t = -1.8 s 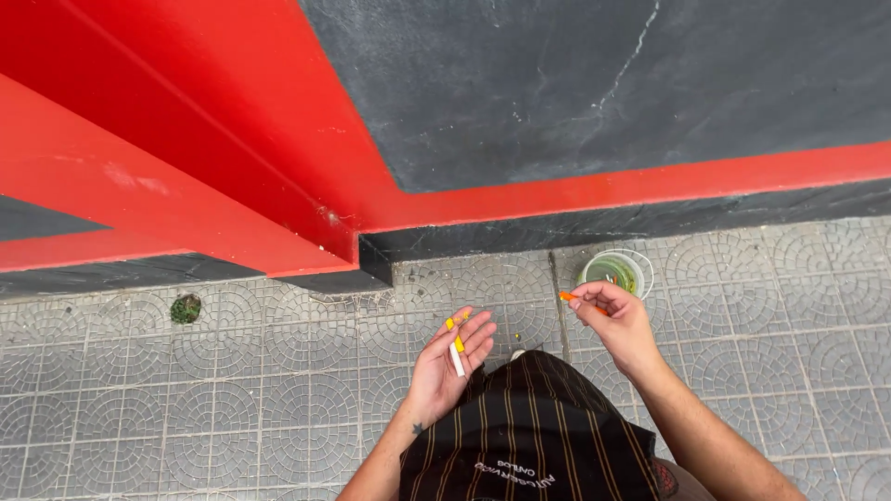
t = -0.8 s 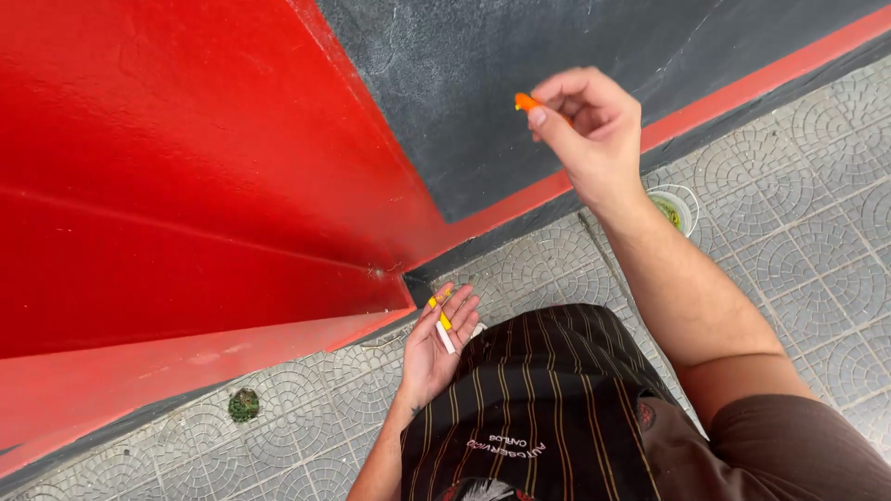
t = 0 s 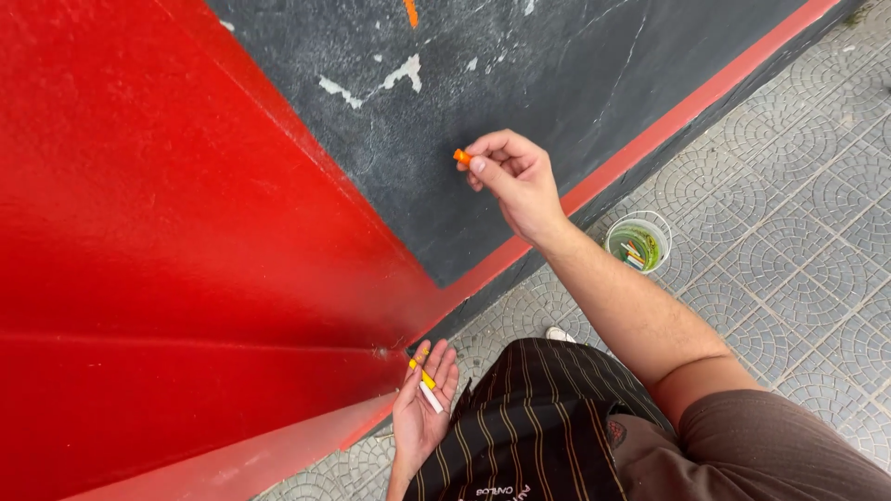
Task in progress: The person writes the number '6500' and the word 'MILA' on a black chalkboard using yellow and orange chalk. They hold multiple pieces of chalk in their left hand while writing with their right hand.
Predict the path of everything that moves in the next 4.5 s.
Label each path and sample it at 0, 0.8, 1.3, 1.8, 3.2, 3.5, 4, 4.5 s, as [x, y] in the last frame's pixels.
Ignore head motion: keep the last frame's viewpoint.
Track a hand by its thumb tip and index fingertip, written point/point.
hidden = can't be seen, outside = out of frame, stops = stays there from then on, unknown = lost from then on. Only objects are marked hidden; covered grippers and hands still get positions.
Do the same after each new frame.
orange chalk stick: [466, 160] [488, 165] [466, 165] [469, 163] [464, 160] [460, 158] [460, 176] [465, 204]
right hand: [472, 160]/[470, 155] [471, 170]/[479, 152] [448, 166]/[449, 162] [450, 156]/[451, 155] [445, 149]/[445, 152] [443, 148]/[440, 149] [445, 167]/[443, 166] [448, 198]/[448, 196]

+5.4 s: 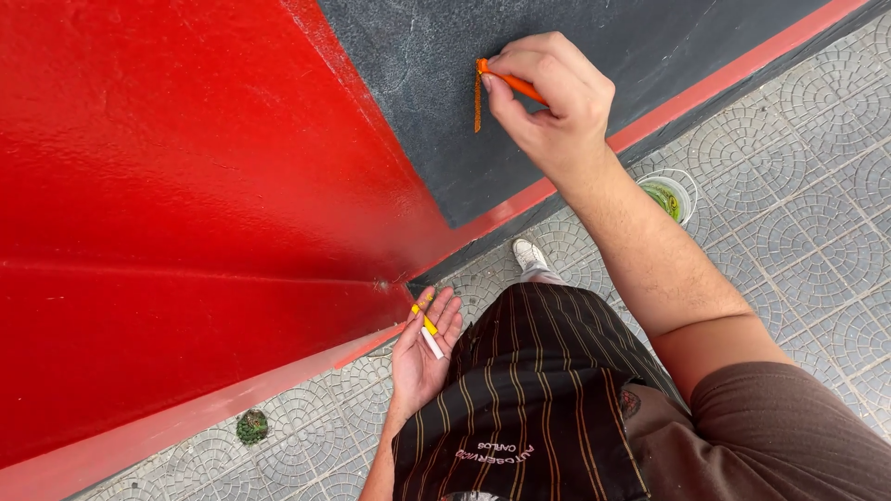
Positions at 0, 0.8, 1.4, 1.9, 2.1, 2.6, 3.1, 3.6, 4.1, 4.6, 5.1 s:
orange chalk stick: [514, 82] [551, 77] [533, 92] [557, 54] [555, 53] [552, 100] [550, 110] [578, 105] [579, 65] [574, 72] [566, 91]
right hand: [491, 66]/[493, 70] [524, 55]/[528, 58] [512, 73]/[512, 76] [536, 35]/[539, 36] [534, 33]/[535, 40] [535, 87]/[535, 92] [536, 100]/[535, 101] [560, 89]/[563, 87] [558, 48]/[563, 48] [558, 56]/[560, 54] [553, 81]/[554, 77]

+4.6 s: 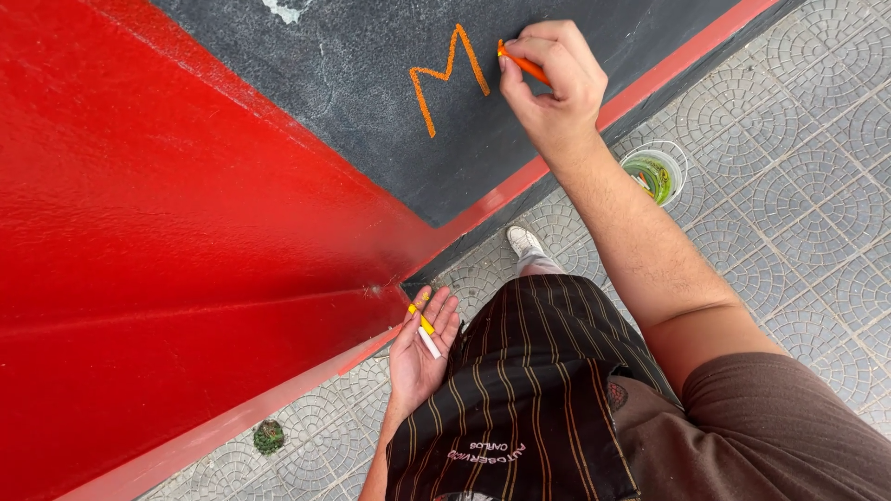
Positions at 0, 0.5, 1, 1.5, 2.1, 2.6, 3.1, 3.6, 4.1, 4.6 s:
orange chalk stick: [526, 65] [524, 84] [531, 91] [561, 16] [553, 23] [542, 74] [547, 75] [570, 63] [600, 40] [619, 7]
bunch of yellow and white chalk pieces: [425, 331] [426, 331] [426, 331] [427, 329] [427, 327] [427, 327] [426, 327] [427, 329] [441, 316] [487, 308]
left hand: [419, 311]/[428, 289] [419, 312]/[428, 290] [420, 311]/[430, 289] [420, 309]/[430, 286] [422, 308]/[432, 284] [420, 308]/[431, 285] [420, 307]/[429, 285] [421, 310]/[431, 287] [436, 297]/[443, 274] [478, 287]/[484, 263]
right hand: [509, 50]/[509, 49] [510, 74]/[509, 71] [513, 77]/[516, 78] outside/[543, 1] [534, 4]/[534, 8] [528, 59]/[530, 61] [535, 61]/[537, 65] [553, 49]/[556, 51] [578, 24]/[585, 23] outside

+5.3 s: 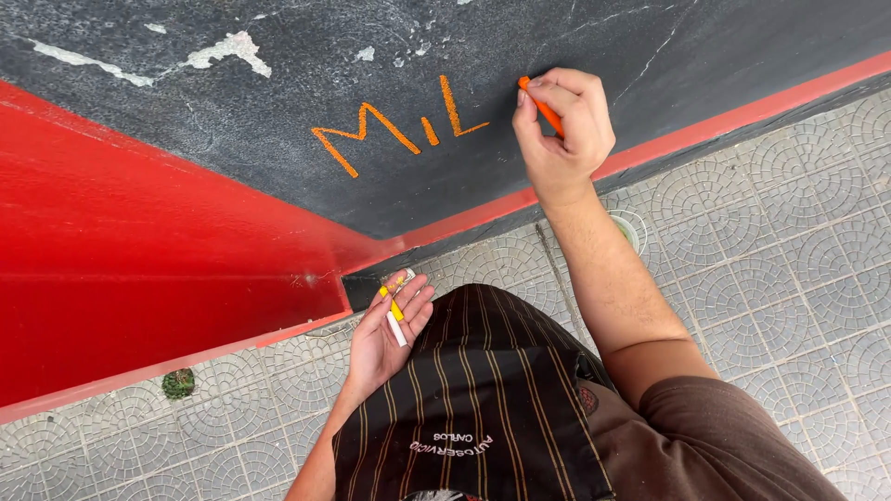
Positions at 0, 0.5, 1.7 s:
orange chalk stick: [544, 109] [504, 121] [534, 113]
right hand: [531, 86]/[532, 89] [505, 113]/[505, 117] [537, 107]/[535, 110]

